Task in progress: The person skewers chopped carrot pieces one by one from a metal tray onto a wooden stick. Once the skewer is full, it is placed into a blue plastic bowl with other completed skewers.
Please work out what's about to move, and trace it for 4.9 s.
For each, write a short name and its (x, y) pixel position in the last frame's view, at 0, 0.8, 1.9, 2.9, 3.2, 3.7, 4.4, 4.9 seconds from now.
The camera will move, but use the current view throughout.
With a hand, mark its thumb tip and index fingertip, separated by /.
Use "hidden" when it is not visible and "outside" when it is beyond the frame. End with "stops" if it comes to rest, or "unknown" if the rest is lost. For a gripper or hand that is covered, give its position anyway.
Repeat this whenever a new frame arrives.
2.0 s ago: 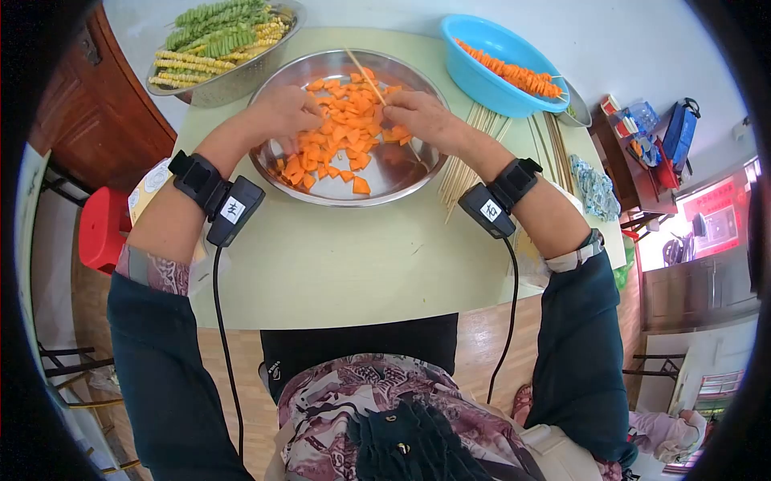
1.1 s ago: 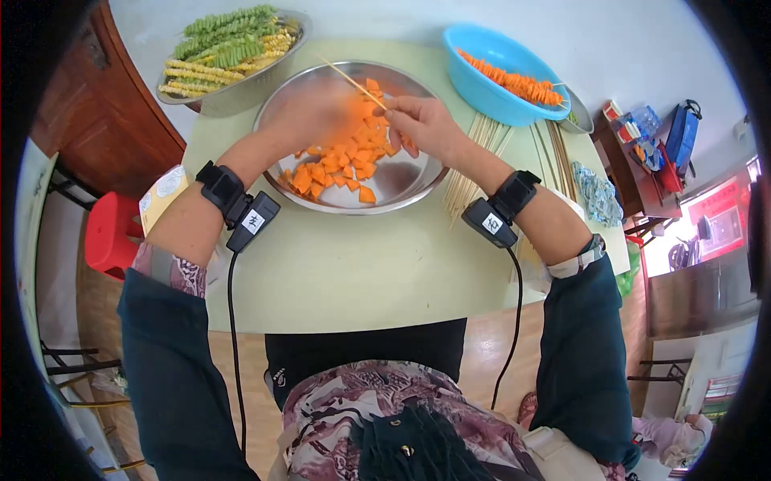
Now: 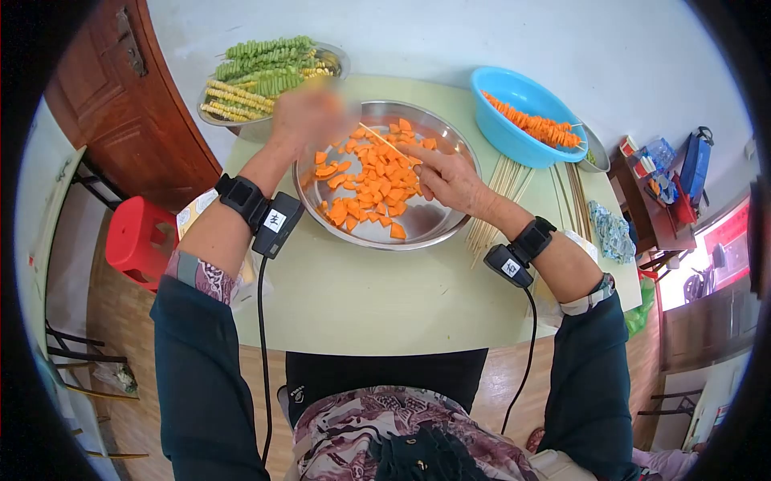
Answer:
wooden skewer: (395, 149) (392, 151) (399, 153) (405, 161) (405, 163) (397, 159) (394, 152) (392, 147)
carrot piece: (334, 103) (335, 107) (344, 111) (359, 123) (359, 123) (387, 142) (369, 120) (369, 121)
left hand: (331, 106)/(333, 98) (330, 111)/(333, 105) (339, 112)/(343, 108) (354, 124)/(356, 121) (354, 123)/(356, 121) (380, 143)/(382, 139) (364, 120)/(364, 119) (364, 122)/(363, 117)
right hand: (420, 170)/(402, 150) (417, 177)/(403, 155) (423, 174)/(405, 153) (419, 175)/(407, 147) (421, 175)/(404, 143) (411, 177)/(405, 146) (400, 171)/(393, 161) (405, 169)/(404, 143)

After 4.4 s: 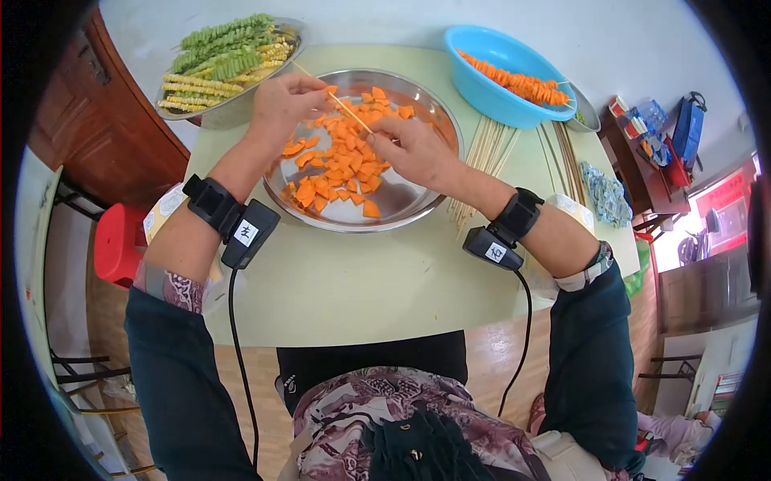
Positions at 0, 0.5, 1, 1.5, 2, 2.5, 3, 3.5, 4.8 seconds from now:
wooden skewer: (360, 121) (357, 116) (360, 112) (370, 106) (369, 107) (361, 108) (354, 116) (355, 109) (354, 108)
carrot piece: (330, 90) (331, 91) (372, 124) hidden hidden hidden hidden hidden hidden
left hand: (324, 90)/(325, 89) (324, 92)/(324, 87) (358, 125)/(367, 120) (309, 124)/(309, 119) (285, 148)/(290, 146) (302, 138)/(303, 137) (290, 80)/(296, 78) (288, 72)/(293, 69) (285, 69)/(287, 64)
right hand: (368, 142)/(361, 131) (372, 139)/(370, 110) (373, 137)/(375, 116) (380, 121)/(381, 112) (384, 128)/(387, 124) (388, 136)/(378, 118) (383, 139)/(367, 120) (386, 136)/(372, 115) (387, 133)/(372, 112)

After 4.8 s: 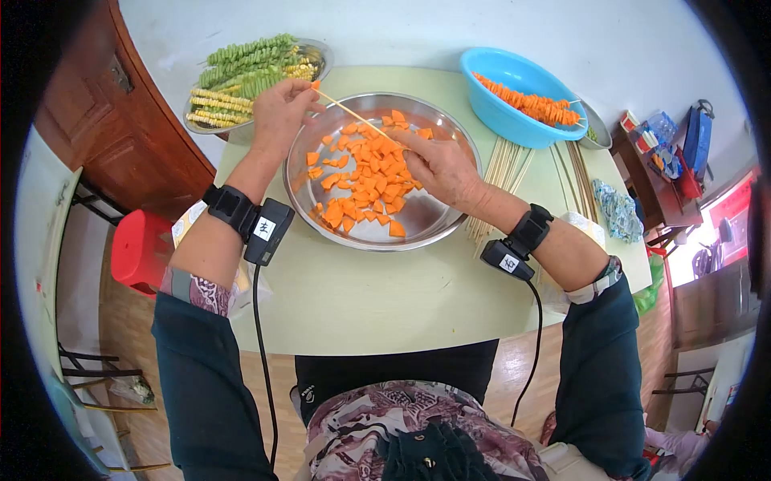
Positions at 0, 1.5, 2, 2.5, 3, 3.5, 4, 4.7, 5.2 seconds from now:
carrot piece: (316, 85) (319, 88) (366, 107) (365, 106) (387, 121) (410, 138) hidden hidden hidden
left hand: (313, 91)/(314, 87) (313, 92)/(318, 85) (360, 114)/(363, 102) (359, 115)/(361, 104) (392, 164)/(405, 145) (391, 151)/(404, 132) (387, 129)/(382, 144) (368, 115)/(375, 128) (367, 113)/(369, 127)
right hand: (410, 155)/(396, 135) (410, 157)/(394, 138) (411, 152)/(398, 134) (410, 152)/(401, 129) (404, 154)/(400, 119) (402, 150)/(408, 128) (400, 153)/(410, 143) (405, 154)/(414, 149) (409, 153)/(416, 149)

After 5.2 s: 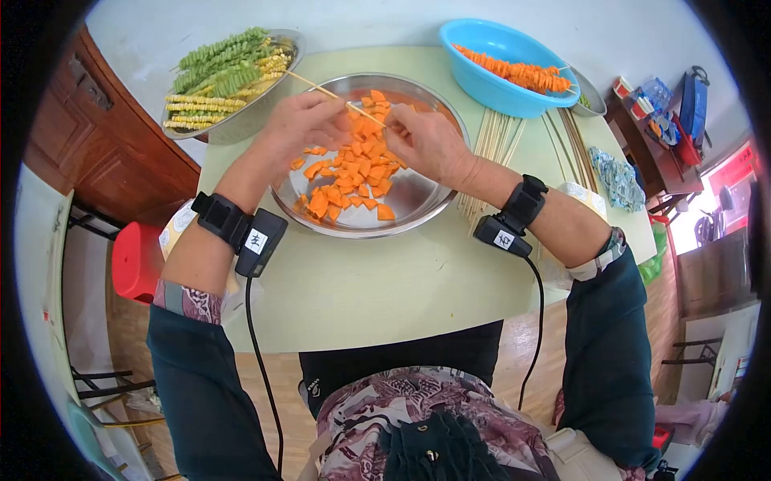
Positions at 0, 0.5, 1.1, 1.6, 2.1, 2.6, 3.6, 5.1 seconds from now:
wooden skewer: (359, 111) (363, 108) (375, 103) (383, 108) (382, 121) (363, 119) (359, 116) (350, 115)
left hand: (339, 95)/(344, 110) (333, 154)/(333, 144) (319, 133)/(322, 123) (339, 153)/(350, 145) (323, 129)/(329, 124) (321, 121)/(330, 112) (293, 85)/(296, 78) (285, 91)/(287, 85)
right hand: (389, 133)/(397, 128) (390, 129)/(395, 125) (392, 123)/(397, 120) (393, 123)/(398, 118) (393, 136)/(392, 128) (392, 142)/(391, 136) (395, 146)/(370, 111) (389, 151)/(371, 113)

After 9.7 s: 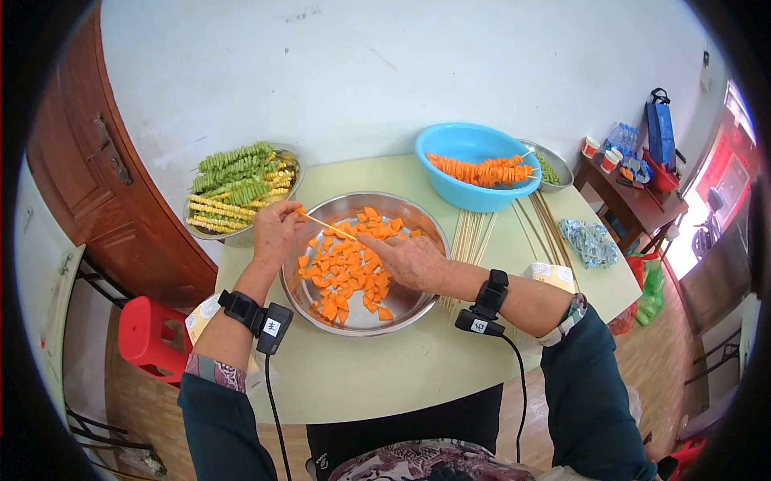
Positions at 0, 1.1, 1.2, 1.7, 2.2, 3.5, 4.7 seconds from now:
wooden skewer: (349, 236) (355, 239) (354, 240) (356, 243) (356, 239) (366, 234) (356, 240)
left hand: (294, 214)/(298, 206) (300, 213)/(302, 206) (301, 215)/(303, 208) (301, 215)/(302, 209) (309, 218)/(309, 209) (353, 260)/(354, 252) (329, 225)/(328, 223)
right hand: (389, 258)/(365, 234) (382, 258)/(360, 235) (382, 260)/(359, 236) (380, 260)/(360, 243) (384, 261)/(367, 237) (380, 248)/(376, 238) (374, 258)/(381, 256)

